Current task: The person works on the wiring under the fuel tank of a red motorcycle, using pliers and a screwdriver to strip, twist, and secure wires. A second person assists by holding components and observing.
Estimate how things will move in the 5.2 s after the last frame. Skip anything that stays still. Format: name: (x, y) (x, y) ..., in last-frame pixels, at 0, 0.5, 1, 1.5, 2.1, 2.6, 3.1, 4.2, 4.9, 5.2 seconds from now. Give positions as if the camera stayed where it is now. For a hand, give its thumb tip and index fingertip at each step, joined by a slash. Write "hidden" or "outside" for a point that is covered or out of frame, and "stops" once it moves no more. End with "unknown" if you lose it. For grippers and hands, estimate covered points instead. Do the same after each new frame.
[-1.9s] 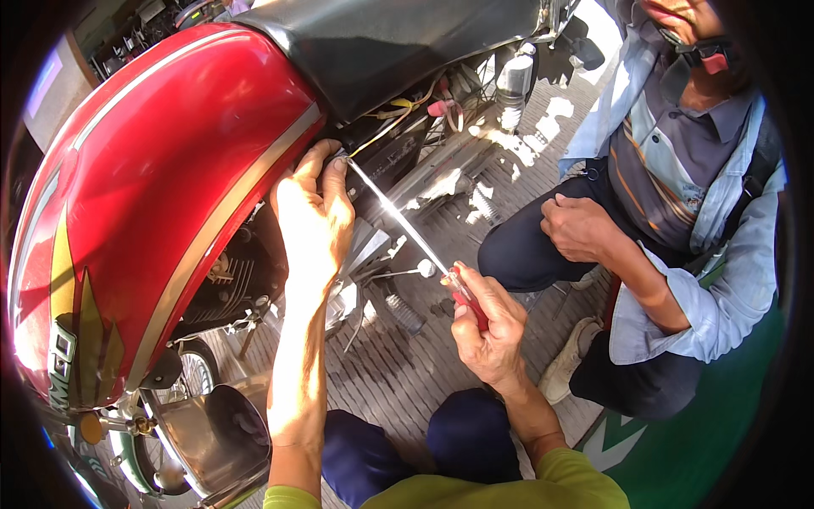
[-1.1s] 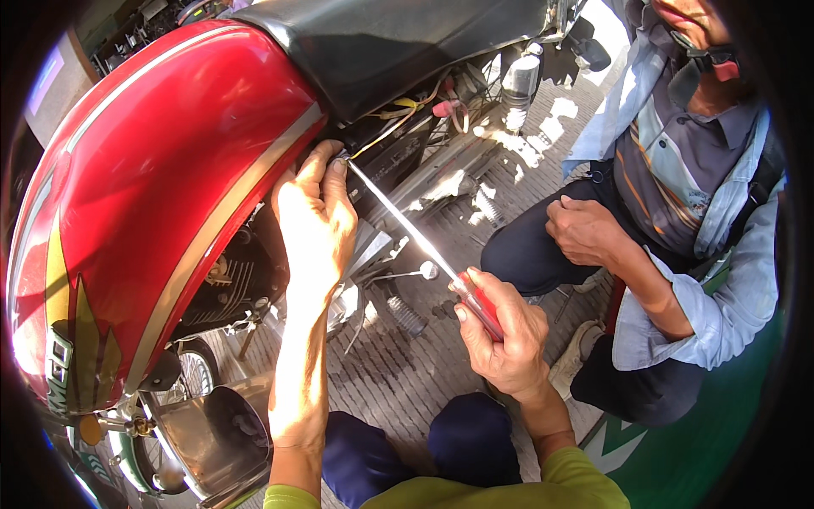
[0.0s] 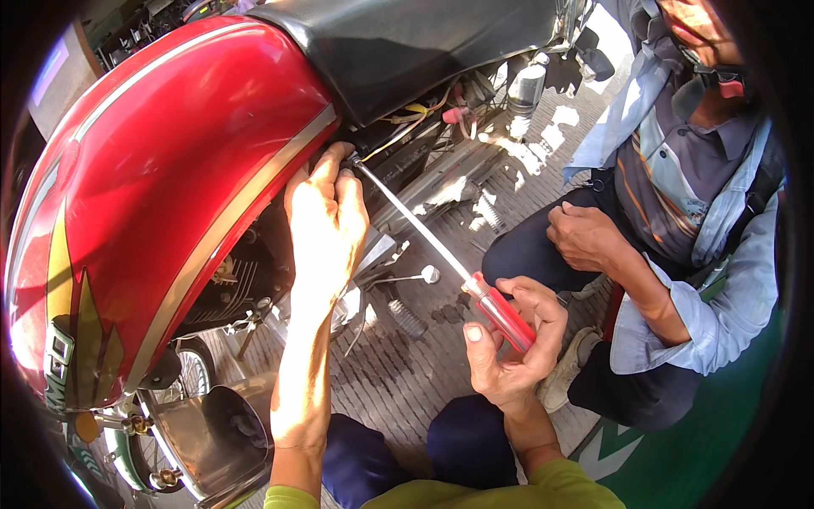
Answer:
red-handled screwdriver: (448, 256) (450, 254) (454, 258) (449, 256) (440, 244) (446, 243) (436, 247) (458, 254) (471, 268) (467, 248)
small black electrical component with wires: (348, 164) (345, 166) (349, 165) (347, 163) (347, 157) (348, 155) (336, 160) (351, 158) (366, 165) (369, 165)
left hand: (339, 173)/(344, 154) (351, 173)/(345, 149) (355, 167)/(346, 145) (355, 164)/(345, 143) (357, 158)/(349, 138) (356, 159)/(349, 140) (353, 158)/(345, 138) (370, 155)/(361, 138) (371, 165)/(366, 148) (376, 172)/(371, 148)
right hand: (478, 317)/(513, 296) (483, 308)/(523, 280) (492, 312)/(527, 293) (474, 319)/(520, 293) (468, 302)/(497, 284) (477, 304)/(510, 289) (481, 300)/(509, 282) (490, 317)/(509, 293) (495, 314)/(507, 289) (506, 296)/(504, 295)

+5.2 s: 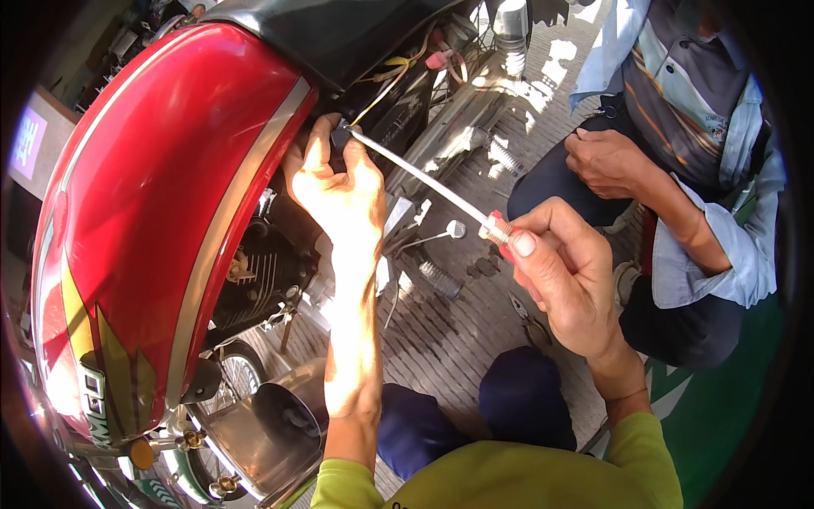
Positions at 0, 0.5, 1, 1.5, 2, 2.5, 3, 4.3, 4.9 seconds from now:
red-handled screwdriver: (455, 200) (434, 196) (391, 179) (397, 179) (404, 191) (386, 182) (406, 212) (442, 208) (405, 202)
small black electrical component with wires: (341, 136) (319, 137) (305, 135) (303, 131) (301, 135) (295, 135) (301, 144) (337, 135) (280, 149)
left hand: (350, 141)/(338, 118) (335, 141)/(320, 119) (317, 138)/(303, 120) (302, 139)/(302, 119) (301, 128)/(300, 116) (294, 145)/(296, 122) (314, 132)/(304, 129) (326, 132)/(317, 122) (287, 135)/(278, 134)
right hand: (510, 247)/(510, 246) (489, 245)/(494, 206) (455, 226)/(454, 217) (455, 224)/(448, 183) (446, 248)/(455, 206) (424, 231)/(436, 213) (442, 257)/(452, 241) (483, 279)/(494, 233) (461, 265)/(471, 212)

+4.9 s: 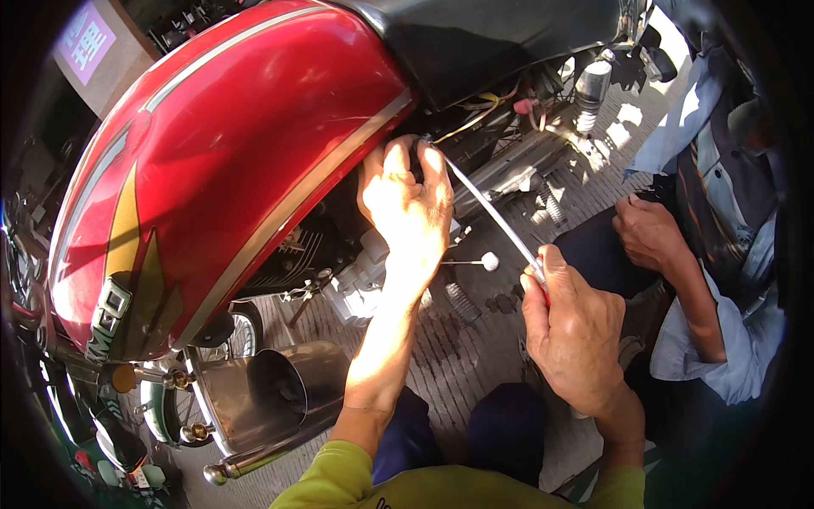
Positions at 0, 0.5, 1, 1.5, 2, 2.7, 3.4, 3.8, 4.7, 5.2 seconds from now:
red-handled screwdriver: (505, 228) (516, 207) (498, 205) (494, 213) (512, 210) (521, 209) (505, 184) (497, 196) stops
small black electrical component with wires: (417, 151) (449, 140) (437, 141) (428, 144) (429, 143) (442, 142) (435, 133) (434, 136) (438, 135) (437, 142)
left hand: (427, 143)/(419, 139) (438, 141)/(443, 135) (426, 141)/(429, 131) (427, 145)/(424, 132) (430, 145)/(426, 132) (450, 136)/(438, 122) (441, 128)/(431, 116) (441, 134)/(432, 119) (441, 130)/(434, 115) (439, 139)/(430, 123)
right hand: (528, 284)/(548, 249) (533, 254)/(551, 223) (518, 247)/(530, 227) (522, 250)/(535, 240) (543, 250)/(556, 232) (546, 260)/(556, 223) (537, 231)/(536, 199) (524, 259)/(520, 216) (515, 273)/(517, 216) (526, 260)/(517, 228)

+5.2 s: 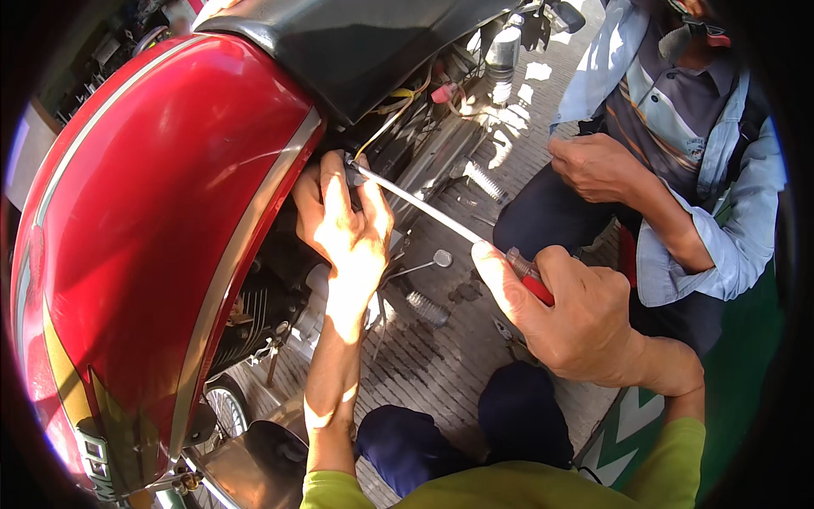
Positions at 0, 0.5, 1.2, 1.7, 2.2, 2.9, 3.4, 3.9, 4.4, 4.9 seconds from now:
red-handled screwdriver: (460, 230) (487, 246) (442, 218) (500, 241) (442, 218) (486, 233) (454, 228) (473, 227) (462, 237) (504, 235)
small black electrical component with wires: (354, 172) (350, 176) (343, 161) (357, 176) (339, 164) (354, 174) (351, 169) (356, 166) (355, 168) (362, 174)
right hand: (514, 291)/(496, 261) (536, 294)/(519, 267) (495, 282)/(471, 240) (562, 291)/(540, 259) (499, 268)/(470, 235) (541, 295)/(522, 259) (502, 284)/(483, 255) (521, 295)/(500, 243) (510, 301)/(491, 249) (564, 267)/(568, 235)

